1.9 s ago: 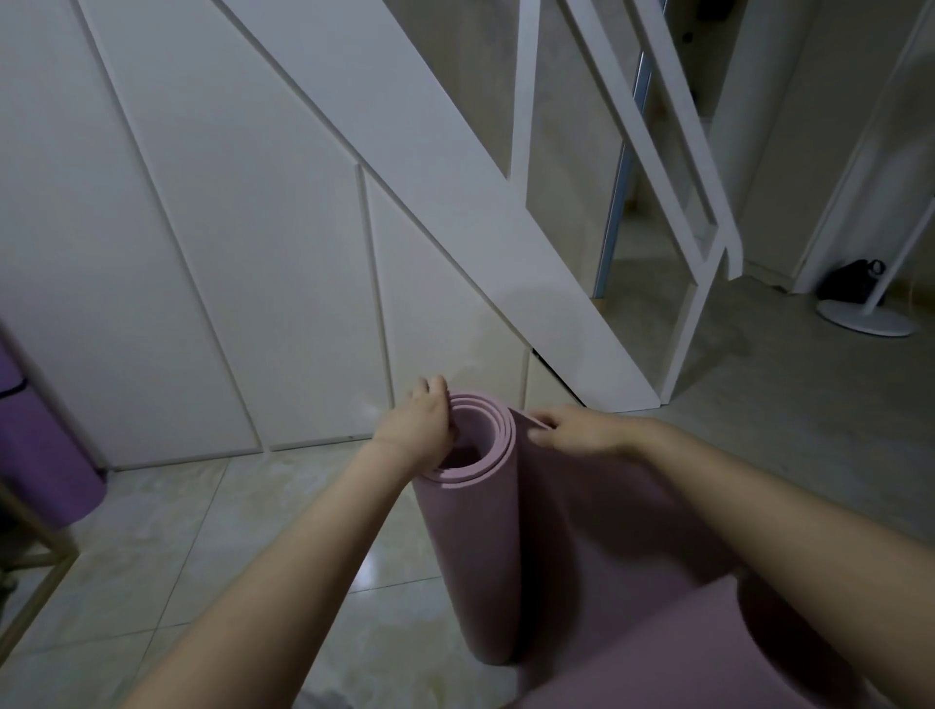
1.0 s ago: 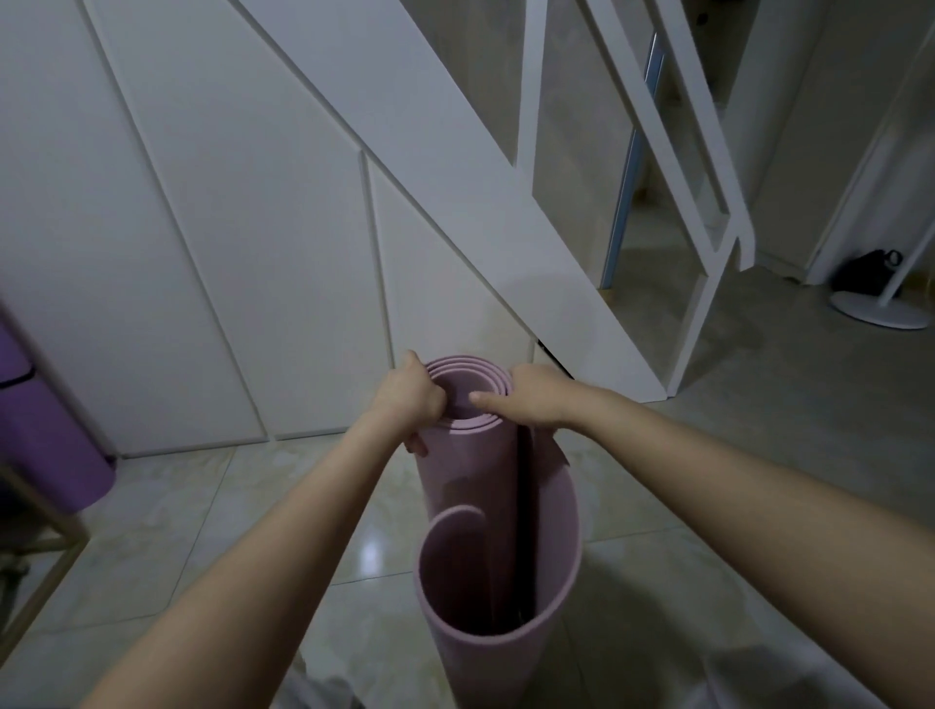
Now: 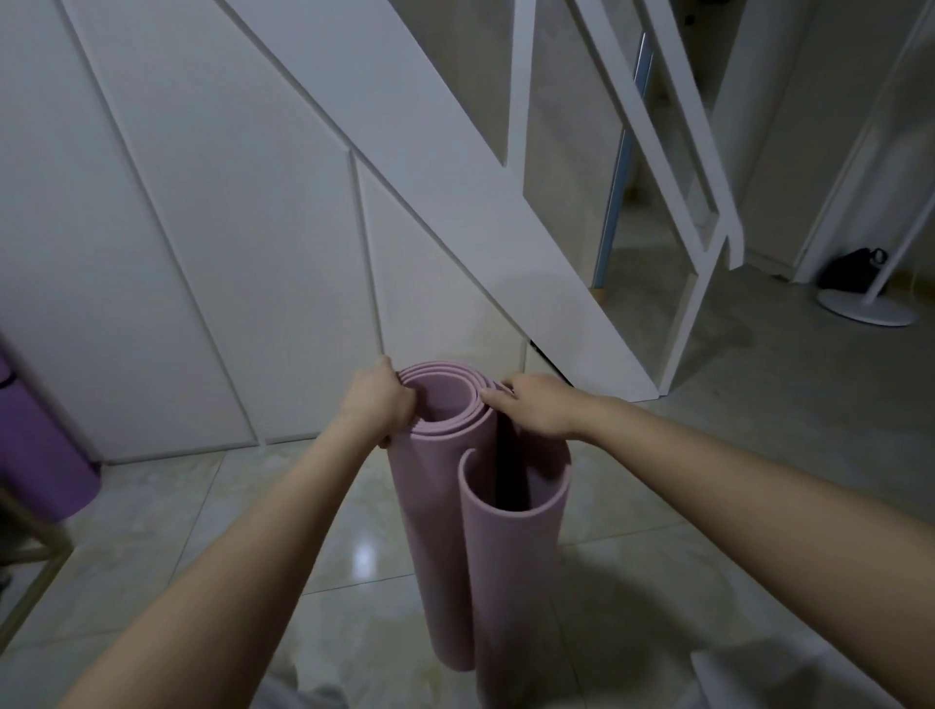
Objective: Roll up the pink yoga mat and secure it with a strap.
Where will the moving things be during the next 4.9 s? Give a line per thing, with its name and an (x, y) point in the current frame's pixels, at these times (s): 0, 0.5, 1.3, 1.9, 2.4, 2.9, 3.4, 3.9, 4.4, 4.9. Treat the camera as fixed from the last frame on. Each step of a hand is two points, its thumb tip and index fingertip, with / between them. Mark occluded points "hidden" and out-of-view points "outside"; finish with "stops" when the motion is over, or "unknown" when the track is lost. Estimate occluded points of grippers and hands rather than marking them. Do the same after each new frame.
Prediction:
pink yoga mat: (465, 519) (458, 523) (457, 537) (460, 551) (443, 517) (448, 507) (445, 502) (453, 493) (464, 488) (449, 511)
left hand: (405, 391)/(389, 386) (430, 409)/(409, 383) (402, 397)/(398, 383) (469, 413)/(458, 380) (411, 392)/(397, 375) (388, 403)/(383, 402) (369, 403)/(372, 398) (362, 395)/(369, 387) (413, 400)/(405, 402) (454, 416)/(442, 370)
right hand: (480, 390)/(510, 417) (480, 404)/(479, 398) (489, 383)/(487, 387) (510, 407)/(505, 403) (557, 416)/(553, 414) (522, 408)/(520, 391) (522, 394)/(507, 380) (510, 389)/(494, 379) (469, 388)/(508, 381) (456, 412)/(464, 397)

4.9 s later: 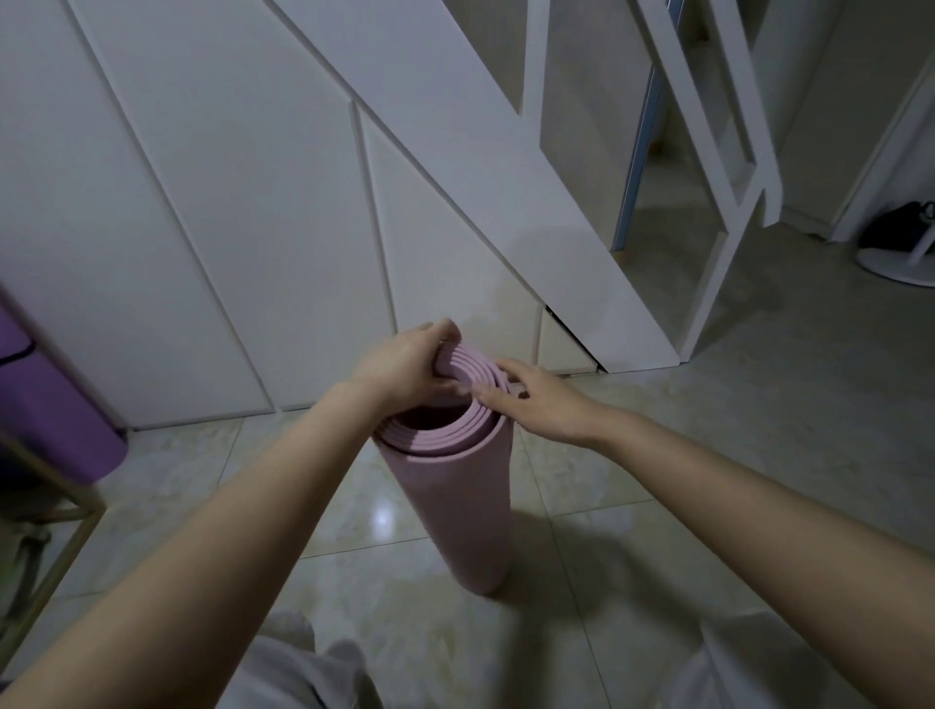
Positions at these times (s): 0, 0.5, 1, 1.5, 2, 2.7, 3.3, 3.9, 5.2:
pink yoga mat: (459, 482) (426, 484) (326, 526) (330, 513) (287, 490) (218, 504) (53, 690) outside (185, 604)
black elastic strap: hidden hidden hidden hidden hidden hidden hidden outside (99, 516)
left hand: (463, 385)/(451, 337) (410, 386)/(410, 346) (294, 426)/(314, 385) (269, 400)/(261, 358) (234, 384)/(226, 348) (142, 470)/(153, 412) outside outside (110, 600)/(118, 529)
right hand: (464, 381)/(474, 365) (470, 447)/(454, 388) (405, 439)/(396, 445) (369, 426)/(346, 416) (278, 396)/(305, 359) (219, 434)/(232, 406) (31, 619)/(38, 577) (76, 638)/(86, 590) (166, 536)/(134, 467)

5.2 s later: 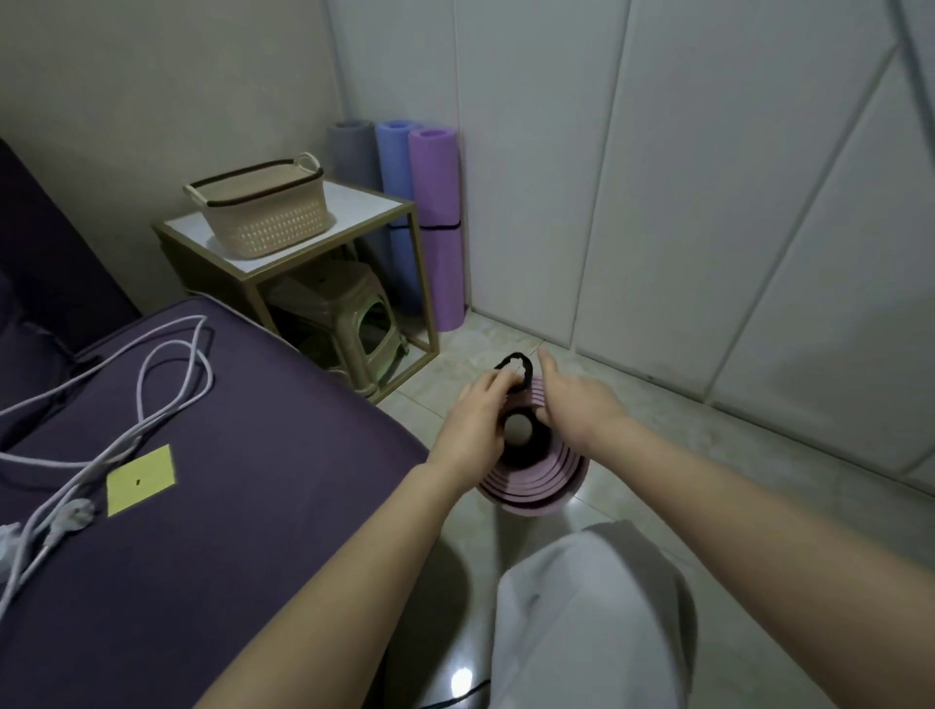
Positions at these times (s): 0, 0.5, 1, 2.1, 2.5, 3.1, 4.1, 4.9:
pink yoga mat: (532, 456) (609, 445) (627, 442) (648, 419) (659, 417) (660, 414) (655, 408) (644, 411)
black elastic strap: (516, 360) (616, 306) (642, 304) (682, 307) (691, 306) (685, 312) (675, 342) (643, 416)
left hand: (496, 419)/(520, 376) (594, 341)/(614, 314) (608, 341)/(623, 324) (628, 298)/(645, 296) (643, 299)/(630, 292) (641, 341)/(614, 316) (637, 347)/(623, 357) (578, 394)/(603, 390)
right hand: (541, 400)/(544, 338) (619, 345)/(630, 287) (671, 302)/(685, 331) (658, 384)/(691, 299) (688, 360)/(714, 315) (690, 348)/(746, 307) (694, 351)/(739, 345) (686, 428)/(701, 425)

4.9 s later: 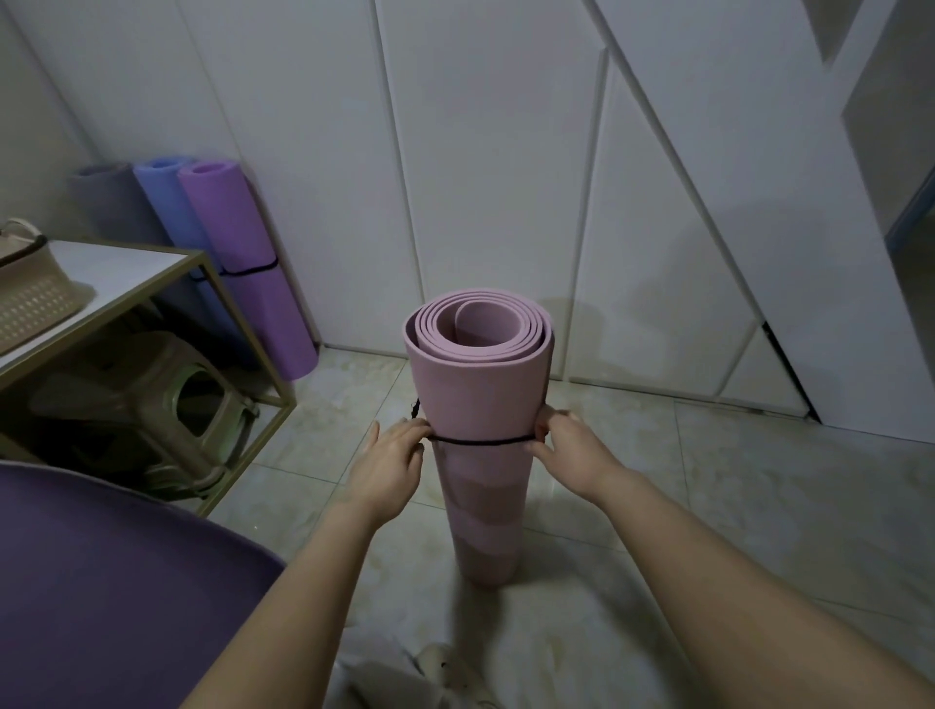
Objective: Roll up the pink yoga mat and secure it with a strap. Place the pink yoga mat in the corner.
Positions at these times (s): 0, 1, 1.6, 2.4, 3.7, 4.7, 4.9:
pink yoga mat: (482, 436) (484, 433) (476, 432) (477, 430) (481, 423) (471, 453) (462, 464)
black elastic strap: (482, 441) (483, 447) (479, 469) (476, 500) (486, 488) (471, 502) (462, 509)
left hand: (413, 439)/(439, 425) (425, 397)/(440, 414) (415, 447)/(421, 453) (416, 486)/(427, 478) (438, 466)/(438, 458) (421, 388)/(415, 325) (397, 405)/(407, 333)
right hand: (524, 442)/(535, 435) (533, 401)/(530, 417) (527, 432)/(528, 435) (529, 463)/(529, 470) (528, 458)/(524, 473) (444, 407)/(461, 354) (437, 405)/(452, 358)

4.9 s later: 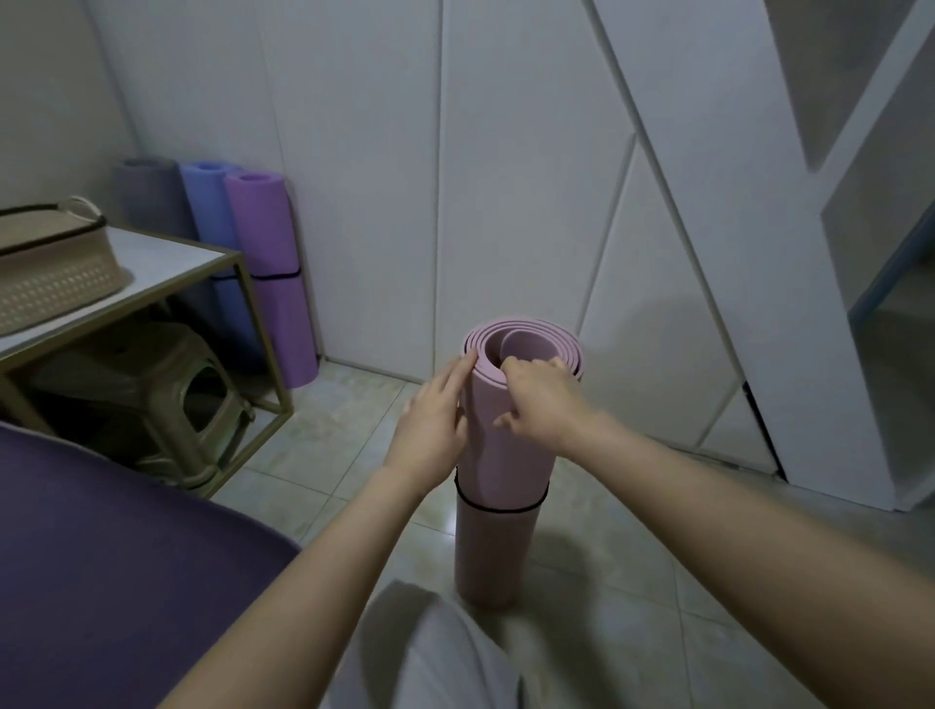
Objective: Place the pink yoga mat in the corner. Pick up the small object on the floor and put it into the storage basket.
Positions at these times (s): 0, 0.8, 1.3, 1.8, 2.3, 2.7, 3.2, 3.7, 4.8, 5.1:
pink yoga mat: (507, 468) (355, 425) (311, 432) (317, 349) (334, 314) (329, 291) (326, 290) (326, 282) stops
black elastic strap: (501, 510) (340, 483) (305, 468) (310, 357) (327, 316) (323, 291) stops
left hand: (454, 408)/(472, 345) (172, 567)/(184, 530) (156, 528)/(175, 495) (166, 375)/(174, 348) (219, 282)/(232, 257) (225, 267)/(236, 248) (231, 273)/(235, 246) (196, 316)/(203, 284) (67, 584)/(58, 549) (109, 572)/(94, 540)
right hand: (490, 412)/(506, 372) (338, 384)/(327, 354) (275, 346)/(257, 324) (287, 265)/(281, 242) (309, 234)/(303, 213) (308, 220)/(306, 197) (305, 220)/(304, 195) (274, 259)/(260, 233) (168, 571)/(135, 529) (211, 569)/(185, 530)

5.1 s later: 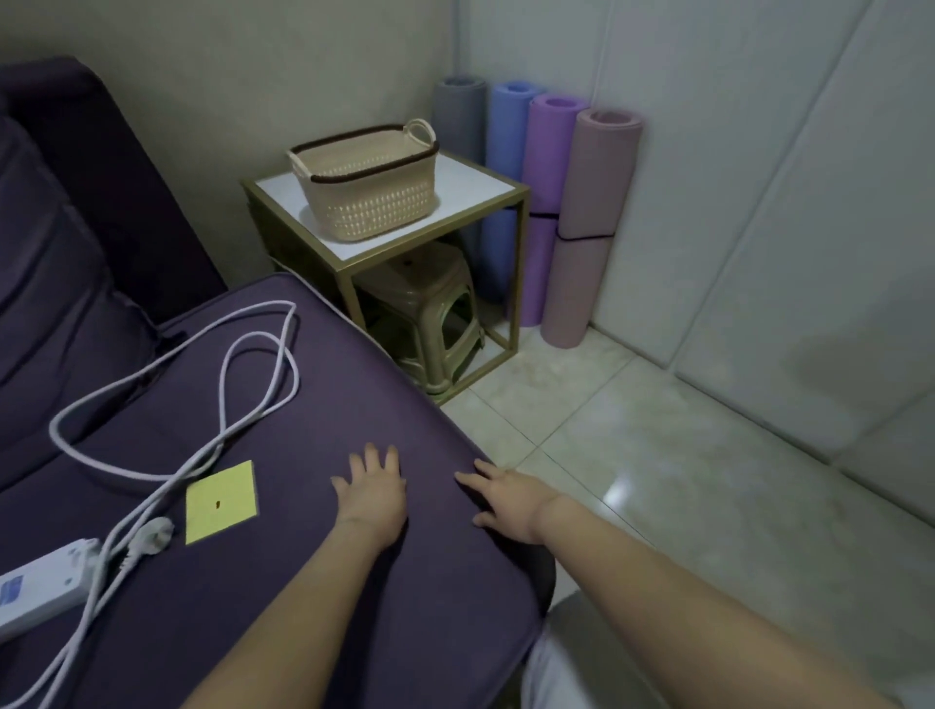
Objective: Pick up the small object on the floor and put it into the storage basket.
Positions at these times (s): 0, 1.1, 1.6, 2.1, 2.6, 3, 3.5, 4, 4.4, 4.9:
left hand: (397, 475)/(389, 441) (868, 670)/(875, 647) outside outside outside outside outside outside outside outside
right hand: (470, 513)/(453, 463) outside outside outside outside outside outside outside outside outside

